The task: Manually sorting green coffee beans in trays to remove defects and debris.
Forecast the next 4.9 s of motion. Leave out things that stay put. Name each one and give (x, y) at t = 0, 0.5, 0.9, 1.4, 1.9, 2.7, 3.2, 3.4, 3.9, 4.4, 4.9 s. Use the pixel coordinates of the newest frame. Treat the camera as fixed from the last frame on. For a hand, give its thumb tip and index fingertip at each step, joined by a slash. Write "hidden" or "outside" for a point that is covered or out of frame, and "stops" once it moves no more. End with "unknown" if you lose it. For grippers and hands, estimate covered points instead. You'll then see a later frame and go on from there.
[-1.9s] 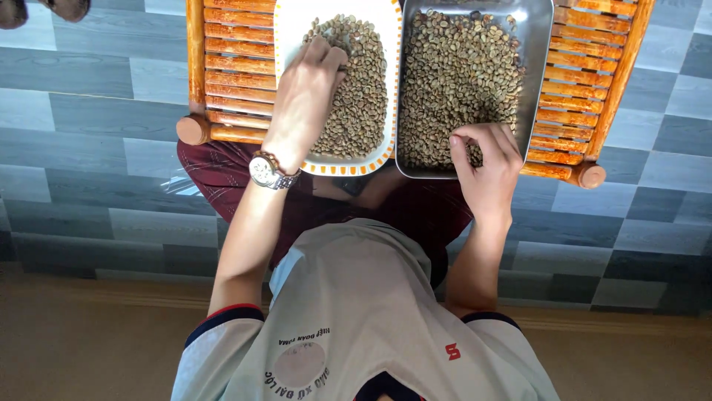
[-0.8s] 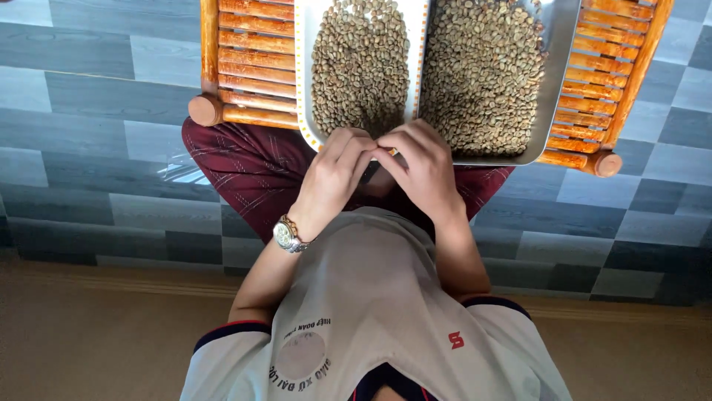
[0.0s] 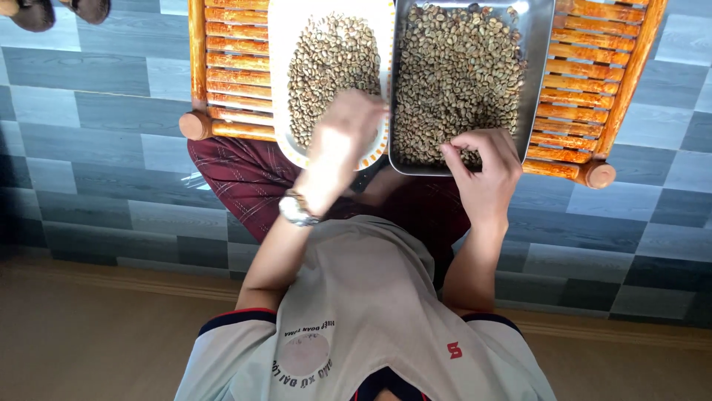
green coffee bean: hidden hidden hidden (367, 141) (329, 152) hidden hidden hidden hidden hidden hidden
left hand: (391, 123)/(386, 114) (348, 94)/(354, 83) (347, 91)/(349, 92) (356, 139)/(359, 138) (315, 153)/(323, 150) (455, 145)/(452, 146) (306, 87)/(300, 60) (302, 93)/(307, 64) (306, 94)/(312, 80) (301, 90)/(313, 78) (308, 83)/(313, 83)
right hand: (448, 137)/(455, 144) (439, 146)/(449, 141) (434, 146)/(443, 140) (372, 143)/(373, 144) (336, 152)/(335, 155) (473, 146)/(473, 151) (456, 148)/(460, 146) (452, 149)/(456, 147) (435, 152)/(438, 149) (421, 157)/(424, 155) (418, 165)/(419, 161)

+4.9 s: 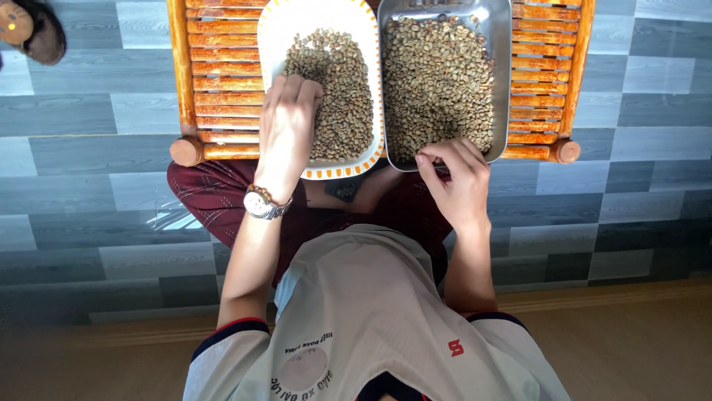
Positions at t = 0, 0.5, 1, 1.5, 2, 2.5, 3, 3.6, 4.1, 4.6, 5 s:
left hand: (312, 96)/(316, 95) (439, 148)/(441, 145) (448, 137)/(457, 142) (381, 150)/(375, 148) (303, 146)/(299, 137) (312, 137)/(307, 125) (312, 137)/(309, 126) (313, 135)/(310, 128) (313, 137)/(310, 129) (313, 137)/(309, 131) (319, 137)/(313, 133)
right hand: (423, 157)/(424, 153) (439, 147)/(436, 150) (453, 145)/(458, 146) (445, 136)/(450, 137) (363, 127)/(357, 113) (352, 122)/(349, 115) (354, 123)/(351, 113) (354, 124)/(352, 113) (354, 123)/(355, 116) (354, 124)/(356, 118) (366, 127)/(368, 124)

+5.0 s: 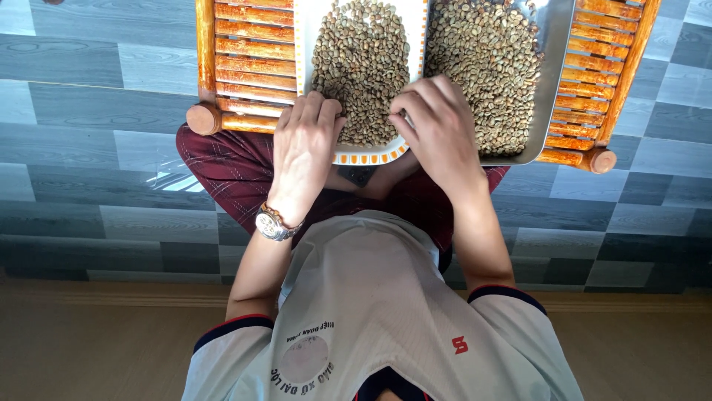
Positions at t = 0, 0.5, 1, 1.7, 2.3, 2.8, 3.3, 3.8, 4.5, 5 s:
left hand: (343, 118)/(337, 114) (403, 114)/(392, 113) (445, 118)/(439, 110) (343, 121)/(342, 110) (336, 112)/(343, 118) (459, 131)/(465, 121) (361, 110)/(360, 96) (352, 106)/(351, 102) (385, 109)/(382, 110) (483, 139)/(480, 136)
right hand: (393, 113)/(398, 110) (487, 117)/(494, 117) (489, 120)/(497, 117) (377, 106)/(384, 99) (392, 118)/(400, 112) (480, 127)/(489, 121) (385, 113)/(395, 102) (382, 108)/(388, 105) (469, 121)/(473, 119) (501, 124)/(504, 119)

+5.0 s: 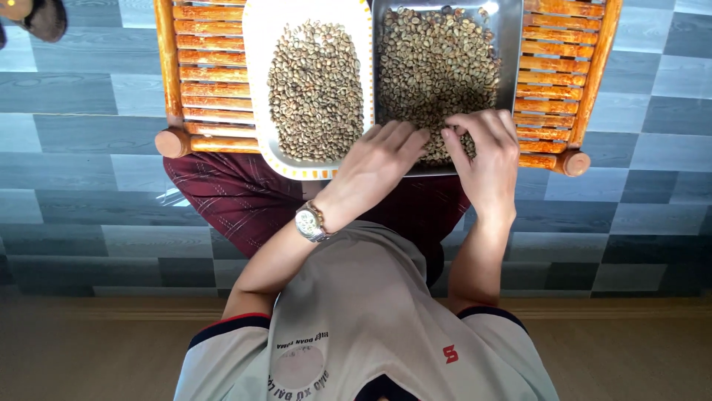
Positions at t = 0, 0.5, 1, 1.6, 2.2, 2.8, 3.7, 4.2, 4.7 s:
left hand: (422, 143)/(421, 140) (314, 142)/(299, 127) (299, 129)/(298, 124) (297, 130)/(297, 125) (299, 130)/(298, 120) (399, 160)/(399, 144) (310, 129)/(303, 122) (308, 122)/(304, 122) (297, 125)/(298, 119)
right hand: (445, 128)/(447, 123) (346, 126)/(342, 110) (334, 120)/(331, 104) (336, 118)/(338, 110) (336, 115)/(340, 113) (449, 126)/(446, 124) (330, 118)/(333, 108) (324, 116)/(328, 110) (324, 115)/(333, 111)

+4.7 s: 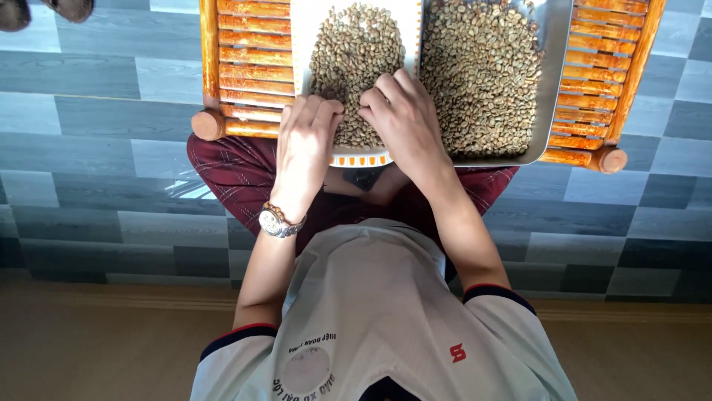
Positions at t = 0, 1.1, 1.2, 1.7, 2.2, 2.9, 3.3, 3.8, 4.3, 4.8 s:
left hand: (337, 116)/(339, 110) (364, 122)/(363, 123) (394, 121)/(390, 125) (488, 138)/(489, 128) (360, 130)/(346, 122) (334, 114)/(333, 97) (333, 113)/(333, 103) (330, 117)/(329, 107) (328, 133)/(324, 122) (427, 137)/(422, 133)
right hand: (361, 107)/(370, 103) (401, 109)/(411, 111) (435, 111)/(446, 112) (497, 127)/(512, 133) (454, 124)/(470, 118) (383, 84)/(381, 67) (357, 109)/(362, 104) (350, 109)/(354, 100) (353, 103)/(358, 107) (466, 128)/(468, 129)

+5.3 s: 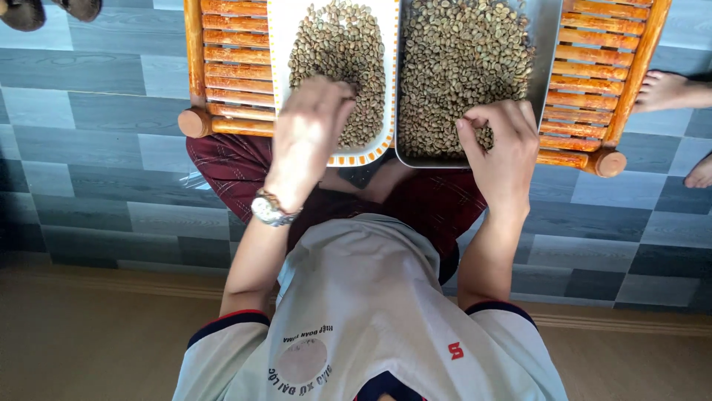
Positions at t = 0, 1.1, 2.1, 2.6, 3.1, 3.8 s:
left hand: (353, 98)/(348, 98) (363, 124)/(362, 124) (427, 133)/(439, 132) (345, 77)/(345, 63) (338, 89)/(344, 68) (336, 83)/(343, 76)
right hand: (463, 117)/(465, 120) (420, 129)/(423, 129) (452, 129)/(460, 127) (449, 132)/(457, 124) stops

